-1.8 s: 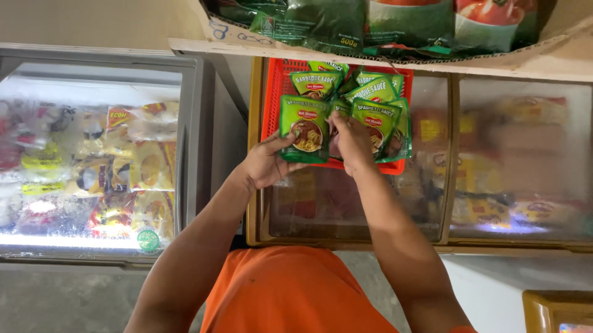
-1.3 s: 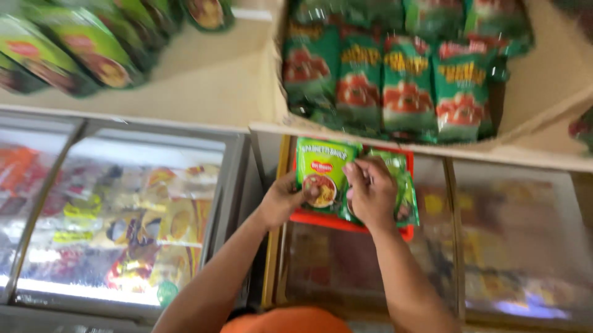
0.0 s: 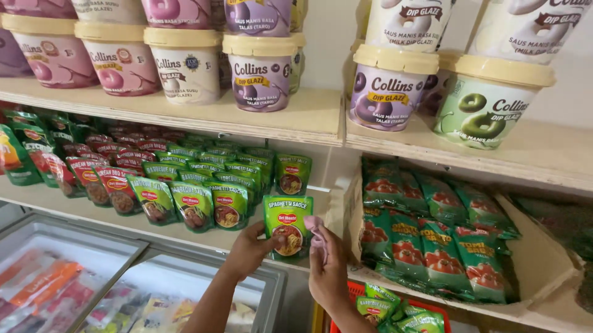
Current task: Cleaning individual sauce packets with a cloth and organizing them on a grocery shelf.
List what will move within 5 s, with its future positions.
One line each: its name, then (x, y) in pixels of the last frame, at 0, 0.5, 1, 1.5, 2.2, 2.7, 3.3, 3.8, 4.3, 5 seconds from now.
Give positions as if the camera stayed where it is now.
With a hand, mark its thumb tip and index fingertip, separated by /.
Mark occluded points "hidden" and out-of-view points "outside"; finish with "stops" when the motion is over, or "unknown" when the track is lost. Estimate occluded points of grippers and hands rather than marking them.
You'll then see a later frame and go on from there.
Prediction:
pink cloth: (316, 235) (312, 200) (310, 192) (303, 187) (307, 196) (297, 248) (373, 327) outside outside (381, 303)
green spaghetti sauce packet: (288, 228) (291, 197) (284, 188) (275, 181) (280, 174) (280, 174) (280, 174) hidden hidden hidden
green barbeque sauce packet: (372, 311) (372, 311) (372, 311) (372, 311) (372, 311) (372, 311) (372, 311) (372, 311) (370, 306) outside
red plastic basket: (389, 322) (389, 322) (389, 322) (389, 322) (389, 322) (389, 322) (389, 322) (388, 321) (419, 332) (419, 332)
left hand: (284, 239)/(282, 230) (288, 207)/(271, 183) (286, 230)/(268, 201) (281, 244)/(277, 224) (278, 242)/(277, 227) (311, 294)/(308, 270) outside outside (363, 319)/(340, 293) (367, 309)/(374, 315)
right hand: (312, 247)/(321, 223) (298, 197)/(311, 188) (291, 189)/(303, 185) (288, 181)/(298, 182) (294, 194)/(303, 188) (294, 251)/(292, 242) (368, 326)/(369, 319) (397, 332)/(401, 326) outside (389, 327)/(386, 305)

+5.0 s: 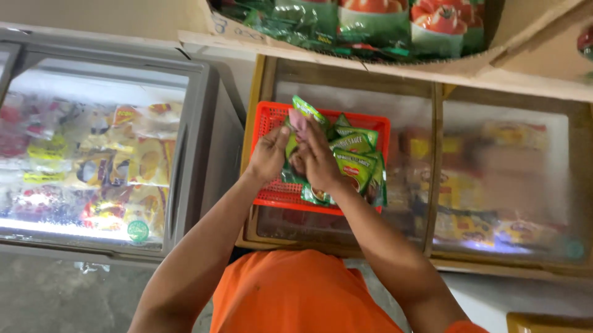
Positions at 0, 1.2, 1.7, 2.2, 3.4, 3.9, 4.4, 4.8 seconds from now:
pink cloth: (297, 121) (307, 150) (317, 161) (321, 158) (344, 149) hidden hidden hidden
green barbeque sauce packet: (296, 155) (294, 126) (306, 124) (308, 119) (309, 126) (326, 148) (315, 144) (297, 141)
left hand: (286, 128)/(296, 132) (287, 105)/(317, 116) (297, 112)/(309, 119) (309, 113)/(317, 113) (304, 127)/(307, 120) (312, 165)/(322, 153) (287, 158)/(296, 127) (262, 156)/(272, 132)
right hand: (303, 145)/(305, 122) (307, 154)/(308, 139) (314, 147)/(317, 133) (325, 142)/(325, 148) (350, 126)/(336, 134) (355, 123)/(334, 126) (344, 126)/(328, 126) (333, 128)/(325, 130)

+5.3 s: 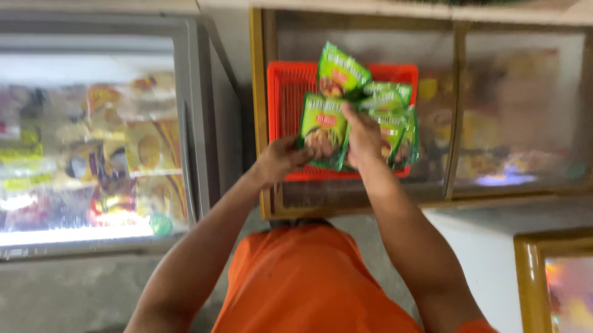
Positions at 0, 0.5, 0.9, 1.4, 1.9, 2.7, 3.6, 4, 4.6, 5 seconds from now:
pink cloth: hidden hidden (296, 120) (198, 74) (188, 60) (202, 61) (201, 62) (206, 112) (328, 152) (341, 146)
green barbeque sauce packet: (323, 130) (302, 116) (246, 98) (113, 12) outside outside outside outside outside hidden
left hand: (312, 148)/(308, 148) (323, 152)/(268, 98) (293, 125)/(196, 78) (191, 50)/outside outside outside outside (193, 33)/outside (312, 171)/(308, 155) (321, 176)/(317, 156)
right hand: (347, 108)/(342, 110) (328, 99)/(320, 108) (276, 85)/(264, 72) (216, 56)/(201, 25) (191, 34)/(184, 16) (200, 33)/(190, 21) (200, 38)/(194, 23) (219, 94)/(204, 82) (334, 140)/(331, 134) (329, 159)/(362, 126)

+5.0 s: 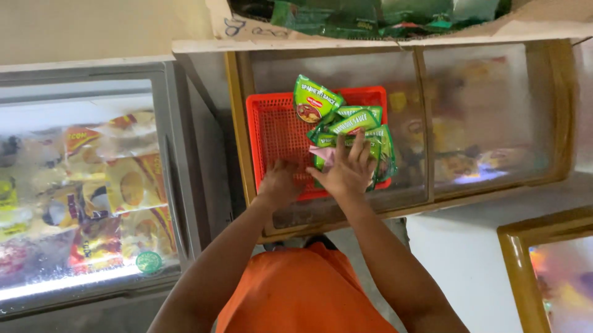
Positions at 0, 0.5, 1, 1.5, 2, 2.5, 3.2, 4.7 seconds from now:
pink cloth: (323, 155) (289, 153) (294, 144) (287, 147) (299, 148) (294, 151) (300, 151) (289, 160)
green spaghetti sauce packet: (363, 153) (299, 146) (285, 134) (266, 133) (273, 122) (278, 128) (303, 132) (282, 122)
left hand: (305, 186)/(299, 165) (284, 149)/(300, 148) (277, 144)/(295, 147) (256, 128)/(279, 120) (284, 128)/(294, 125) (279, 138)/(259, 106) (287, 147)/(289, 122) (286, 154)/(277, 117)
right hand: (312, 169)/(343, 134) (294, 159)/(299, 139) (289, 145)/(291, 118) (287, 156)/(285, 128) (300, 147)/(295, 128) (294, 153)/(296, 135) (297, 140)/(309, 146) (286, 147)/(285, 137)

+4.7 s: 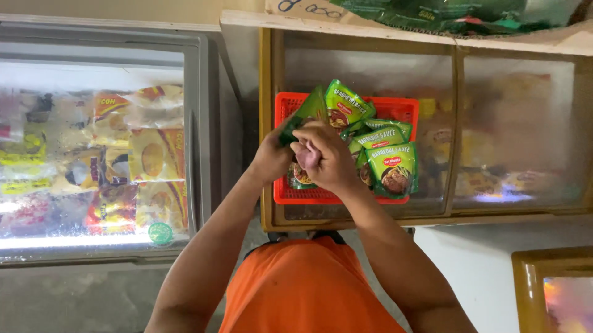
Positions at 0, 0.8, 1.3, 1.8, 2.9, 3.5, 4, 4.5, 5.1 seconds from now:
pink cloth: (309, 155) (351, 142) (347, 141) (348, 141) (174, 67) (173, 31) (182, 55) (183, 59) (198, 104)
green spaghetti sauce packet: (305, 117) (321, 132) (317, 130) (317, 136) (121, 72) outside outside outside outside
left hand: (304, 150)/(299, 113) (310, 166)/(320, 150) (286, 141)/(287, 119) (277, 144)/(298, 139) (211, 95)/(82, 54) outside outside outside (160, 17)/outside
right hand: (307, 142)/(307, 132) (351, 111)/(349, 119) (354, 110)/(351, 119) (347, 114)/(348, 131) (140, 68)/(122, 32) (155, 13)/outside (181, 48)/(164, 8) (180, 53)/(164, 14) (183, 95)/(164, 61)

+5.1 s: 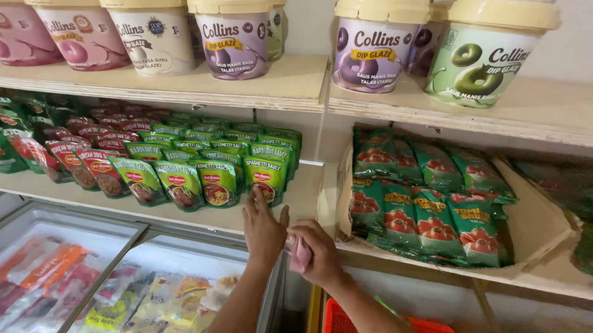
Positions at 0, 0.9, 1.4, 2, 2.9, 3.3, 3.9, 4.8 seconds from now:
pink cloth: (299, 253) outside outside outside (382, 328) (380, 327) (392, 298) (400, 272)
green spaghetti sauce packet: outside outside (355, 321) (352, 322) (372, 293) (370, 292) (370, 300) (385, 283)
left hand: (285, 209)/(250, 188) outside/(347, 331) outside/(345, 303) (344, 315)/(344, 310) (360, 294)/(356, 282) (349, 286)/(371, 291) (350, 307)/(373, 306) (371, 299)/(377, 267)
right hand: (292, 248)/(291, 229) outside/(375, 321) outside outside (381, 317)/(388, 292) (374, 323)/(371, 311) (389, 299)/(389, 279) (393, 270)/(397, 277)

